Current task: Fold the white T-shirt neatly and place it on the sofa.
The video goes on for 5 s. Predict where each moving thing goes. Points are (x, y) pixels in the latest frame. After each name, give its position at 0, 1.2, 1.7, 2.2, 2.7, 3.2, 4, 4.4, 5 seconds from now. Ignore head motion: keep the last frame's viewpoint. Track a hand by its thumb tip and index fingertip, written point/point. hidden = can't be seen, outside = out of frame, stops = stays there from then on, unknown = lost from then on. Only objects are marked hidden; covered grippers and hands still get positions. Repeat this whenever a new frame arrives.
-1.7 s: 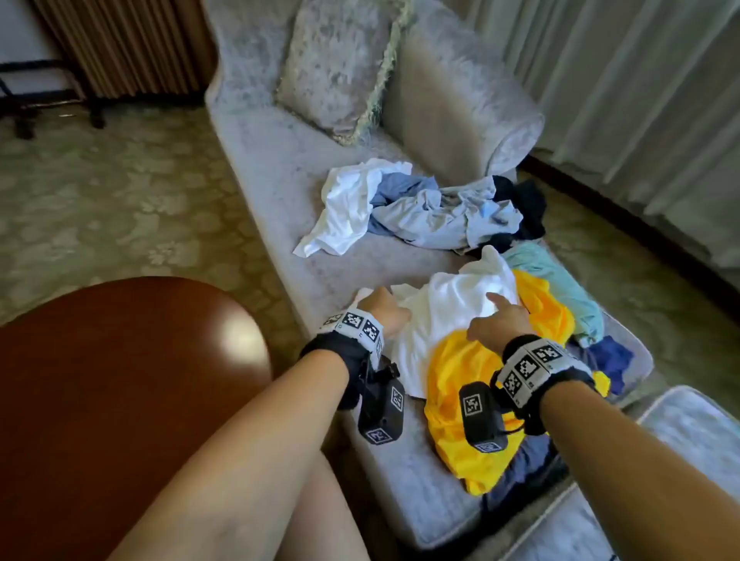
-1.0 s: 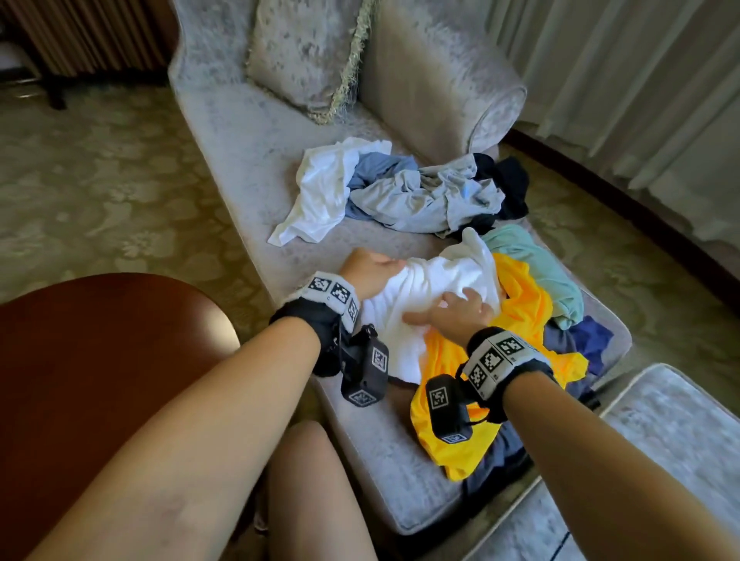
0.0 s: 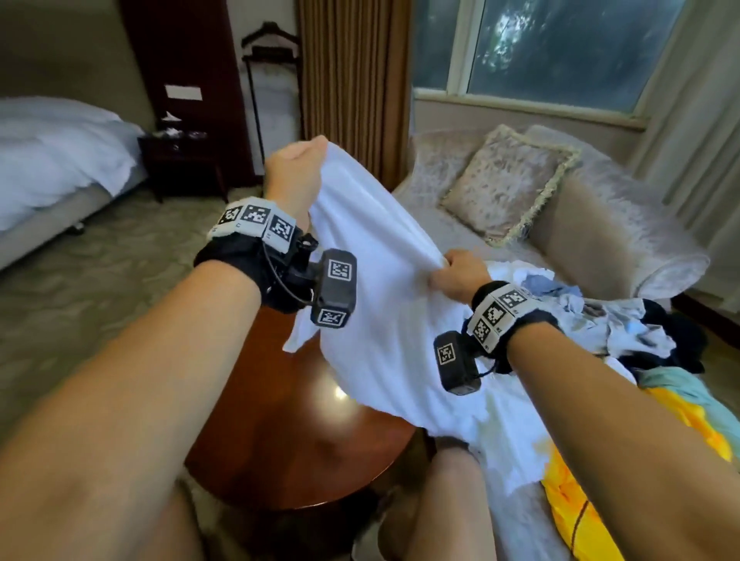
white T-shirt with "I'M OK" print: (387, 307) (300, 276) (293, 279) (277, 278) (305, 308) (312, 334) (301, 323) (286, 364) (243, 429)
left hand: (322, 139)/(329, 142) (301, 245)/(310, 231) (245, 179)/(253, 182) (239, 175)/(236, 171) (239, 259)/(220, 251) (327, 274)/(316, 264) (253, 218)/(252, 223) (213, 312)/(209, 303) (223, 281)/(228, 285)
right hand: (428, 277)/(435, 272) (322, 219)/(321, 223) (367, 205)/(373, 190) (341, 186)/(342, 200) (385, 211)/(396, 241) (309, 231)/(312, 238) (378, 232)/(373, 235) (371, 247)/(357, 262) (330, 241)/(308, 263)

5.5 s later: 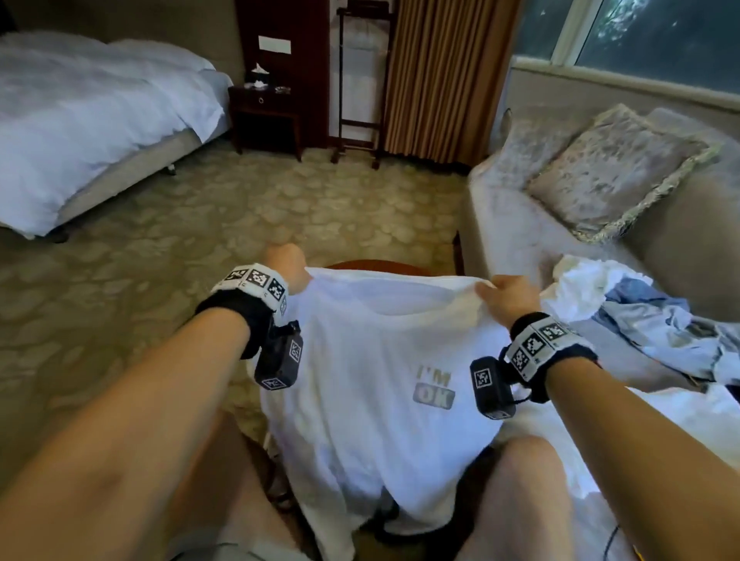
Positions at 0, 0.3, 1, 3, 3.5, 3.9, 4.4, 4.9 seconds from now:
white T-shirt with "I'M OK" print: (376, 393) (384, 360) (382, 361) (396, 368) (387, 351) (388, 358) (388, 368) (388, 377)
left hand: (303, 276)/(290, 289) (318, 250)/(300, 263) (366, 324)/(349, 301) (269, 308)/(265, 322) (265, 281)/(271, 288) (354, 289)/(350, 276) (417, 319)/(410, 301) (438, 329)/(426, 307)
right hand: (479, 285)/(479, 299) (476, 264)/(484, 277) (406, 325)/(425, 308) (305, 316)/(330, 292) (304, 317)/(330, 293) (383, 308)/(383, 290) unknown

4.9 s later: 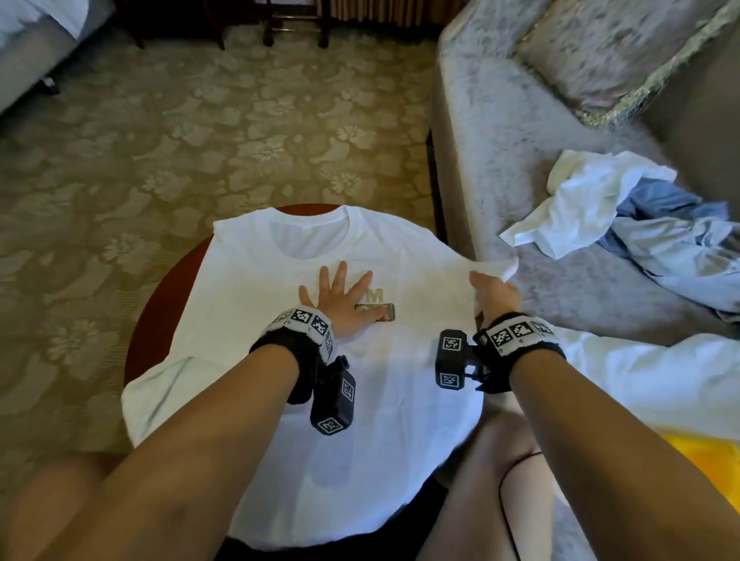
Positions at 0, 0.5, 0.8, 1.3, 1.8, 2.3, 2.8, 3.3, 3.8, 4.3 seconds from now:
left hand: (385, 309)/(369, 273) (316, 290)/(310, 261) (277, 316)/(272, 280) (320, 328)/(324, 279) (324, 326)/(335, 292) (330, 302)/(319, 292) (289, 289)/(296, 295) (303, 278)/(305, 282) (300, 291)/(292, 297) (285, 281)/(294, 269)
right hand: (470, 274)/(473, 280) (354, 259)/(375, 243) (355, 315)/(361, 281) (381, 336)/(398, 290) (409, 316)/(401, 315) (378, 352)/(371, 340) (393, 372)/(393, 376) (381, 333)/(381, 330) (389, 344)/(373, 339) (390, 344)/(359, 359)

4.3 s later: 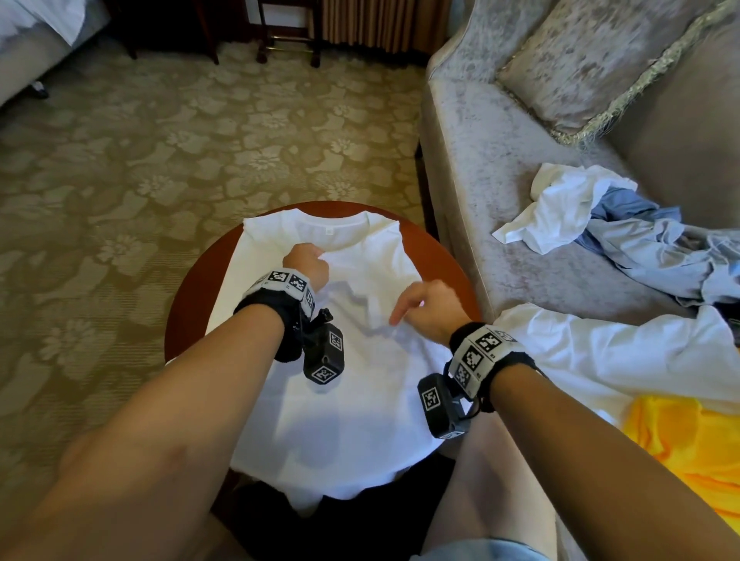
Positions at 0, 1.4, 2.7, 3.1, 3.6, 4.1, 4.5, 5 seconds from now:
white T-shirt with "I'M OK" print: (338, 353) (342, 345) (342, 345) (342, 345) (345, 334) (342, 333) (351, 331) (348, 331)
left hand: (314, 263)/(319, 255) (305, 254)/(284, 232) (329, 303)/(305, 266) (311, 279)/(294, 244) (183, 324)/(193, 351) (170, 368)/(161, 360) (220, 408)/(238, 385) (213, 451)/(187, 437)
right hand: (414, 315)/(389, 325) (350, 269)/(370, 234) (337, 309)/(365, 268) (341, 291)/(365, 257) (276, 318)/(296, 281) (255, 349)/(278, 318) (234, 360)/(240, 381) (252, 379)/(244, 392)

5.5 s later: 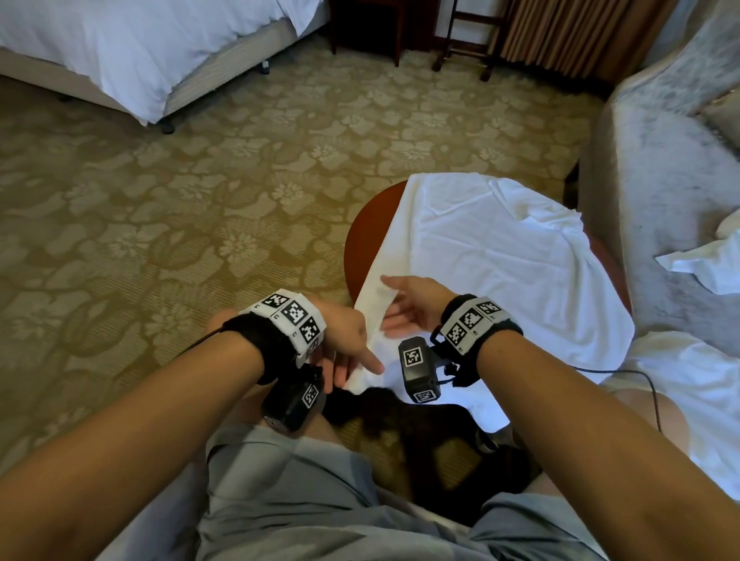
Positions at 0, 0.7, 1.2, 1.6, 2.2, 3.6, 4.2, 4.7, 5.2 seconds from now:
white T-shirt with "I'M OK" print: (491, 289) (477, 298) (475, 284) (481, 284) (484, 284) (479, 292) (477, 301) (477, 294) (475, 290)
left hand: (379, 370)/(350, 370) (476, 298)/(470, 301) (585, 355)/(585, 321) (587, 362)/(578, 306) (625, 296)/(617, 322) (579, 373)/(576, 375) (462, 258)/(455, 244) (426, 259)/(423, 263) (430, 163)/(406, 164)
right hand: (380, 284)/(380, 307) (585, 321)/(578, 322) (622, 369)/(611, 364) (634, 356)/(638, 358) (588, 342)/(612, 321) (604, 419)/(596, 409) (575, 309)/(588, 291) (560, 296)/(566, 313) (580, 207)/(591, 212)

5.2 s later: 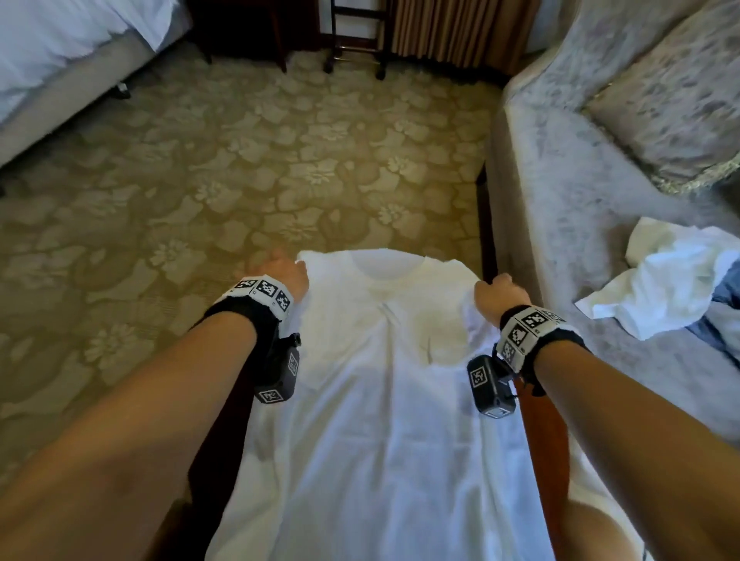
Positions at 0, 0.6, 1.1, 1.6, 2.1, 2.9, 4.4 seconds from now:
white T-shirt with "I'M OK" print: (387, 411) (387, 339) (382, 455) (383, 450) (381, 467) (384, 446) (385, 419)
left hand: (300, 258)/(272, 258) (297, 182)/(292, 161) (251, 376)/(271, 365) (268, 363)/(265, 369) (263, 416)/(249, 422) (355, 412)/(334, 332) (284, 450)/(255, 439)
right hand: (488, 286)/(502, 282) (493, 201)/(497, 179) (526, 392)/(497, 388) (495, 379)/(506, 398) (505, 434)/(516, 440) (405, 410)/(435, 343) (503, 470)/(514, 469)

